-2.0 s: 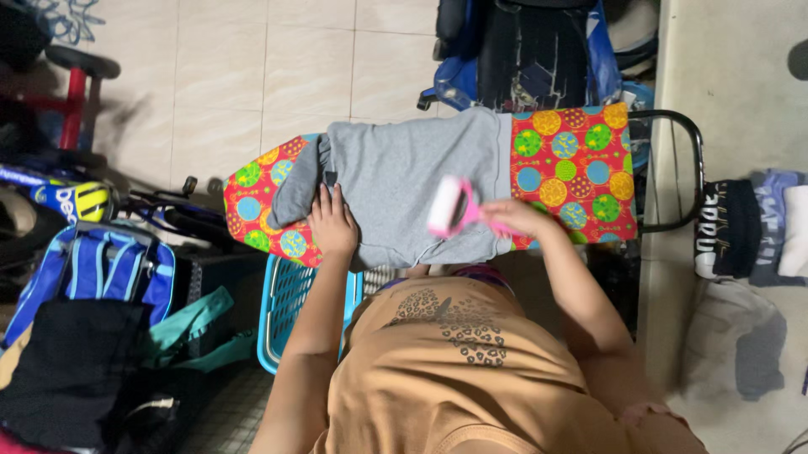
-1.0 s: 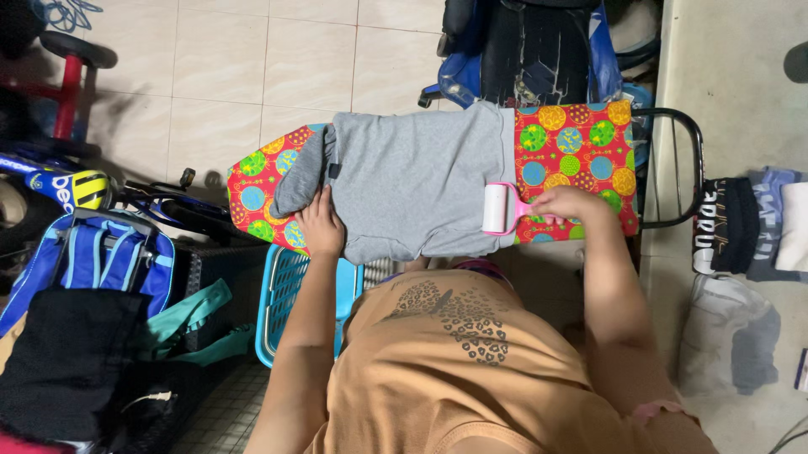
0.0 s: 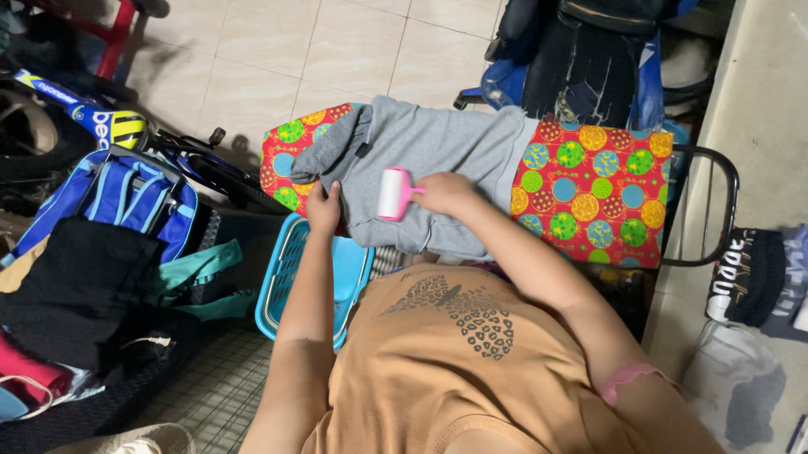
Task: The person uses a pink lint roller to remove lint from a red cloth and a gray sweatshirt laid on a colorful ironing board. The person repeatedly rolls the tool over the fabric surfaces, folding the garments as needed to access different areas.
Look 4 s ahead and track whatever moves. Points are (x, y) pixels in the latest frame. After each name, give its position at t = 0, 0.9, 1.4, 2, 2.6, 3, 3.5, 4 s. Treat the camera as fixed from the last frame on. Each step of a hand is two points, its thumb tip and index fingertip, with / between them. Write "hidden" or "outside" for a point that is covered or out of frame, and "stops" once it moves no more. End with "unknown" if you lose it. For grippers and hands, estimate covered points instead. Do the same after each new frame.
pink lint roller: (400, 193) (545, 203) (507, 200) (507, 183) (483, 166) (456, 187) (574, 198) (504, 187)
gray sweatshirt: (419, 174) (436, 174) (451, 171) (449, 160) (413, 155) (412, 156) (420, 157) (420, 154)
left hand: (338, 183)/(330, 182) (355, 177)/(329, 179) (432, 175)/(430, 191) (410, 138)/(445, 150) (391, 171)/(389, 184) (388, 195)/(380, 201) (390, 196)/(382, 202) (392, 187)/(385, 194)
right hand: (411, 199)/(421, 195) (567, 212)/(569, 221) (504, 222)/(501, 219) (488, 223)/(484, 220) (494, 192)/(499, 172) (466, 193)/(484, 195) (576, 204)/(600, 211) (513, 192)/(530, 201)

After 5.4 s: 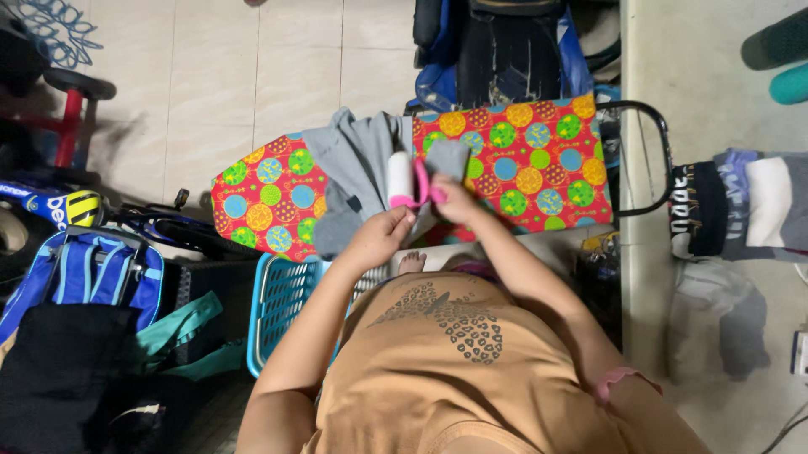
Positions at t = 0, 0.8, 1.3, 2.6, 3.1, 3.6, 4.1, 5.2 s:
pink lint roller: (410, 184) (642, 227) (738, 255) (520, 200) (496, 163) (514, 121) (387, 176) (393, 189)
gray sweatshirt: (369, 179) (513, 244) (550, 312) (474, 241) (397, 212) (393, 197) (385, 212) (380, 219)
left hand: (412, 219)/(409, 224) (545, 256)/(577, 274) (565, 359)/(603, 350) (427, 238)/(431, 239) (354, 202)/(353, 191) (354, 180)/(343, 172) stops
right hand: (433, 197)/(430, 192) (635, 275)/(629, 258) (693, 316)/(690, 292) (527, 236)/(532, 213) (509, 206)/(514, 180) (512, 154)/(524, 144) (402, 182)/(411, 182) (404, 189)/(421, 188)

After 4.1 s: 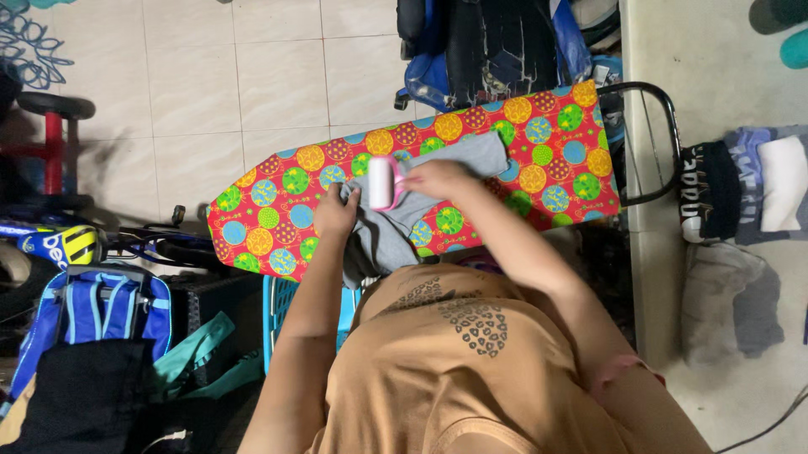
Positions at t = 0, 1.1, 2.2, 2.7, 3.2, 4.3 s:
pink lint roller: (388, 183) (395, 196) (382, 182) (523, 152) (383, 190) (442, 188)
gray sweatshirt: (389, 219) (385, 227) (393, 213) (399, 201) (394, 219) (395, 203)
right hand: (403, 188)/(413, 187) (407, 195)/(424, 192) (391, 181)/(411, 176) (530, 153)/(554, 152) (396, 189)/(415, 185) (443, 199)/(442, 206)

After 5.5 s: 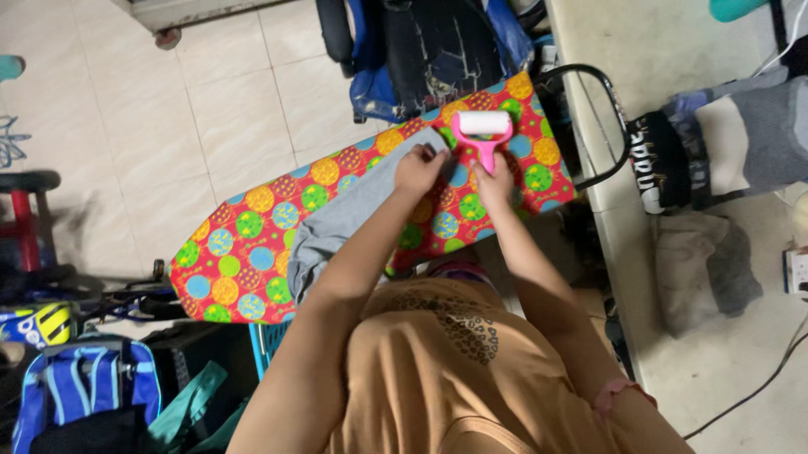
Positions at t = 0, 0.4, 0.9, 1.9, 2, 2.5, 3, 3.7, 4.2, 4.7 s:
pink lint roller: (484, 132) (489, 139) (489, 139) (490, 144) (492, 146) (461, 165) (467, 161) (406, 200) (440, 147) (444, 117)
gray sweatshirt: (351, 212) (343, 217) (342, 218) (344, 226) (344, 226) (344, 226) (344, 233) (353, 233) (376, 217) (372, 220)
left hand: (445, 152)/(430, 161) (427, 161)/(425, 163) (418, 164)/(420, 163) (431, 186)/(422, 156) (436, 198)/(435, 166) (440, 202)/(444, 176) (376, 201)/(366, 176) (274, 147)/(265, 137) (349, 212)/(334, 189) (314, 251)/(314, 237)
right hand: (472, 161)/(479, 159) (454, 165)/(456, 158) (420, 169)/(414, 147) (483, 168)/(502, 162) (481, 169)/(491, 166) (461, 170)/(466, 172) (463, 193)/(465, 179) (433, 226)/(426, 207) (455, 175)/(457, 155) (443, 143)/(446, 136)

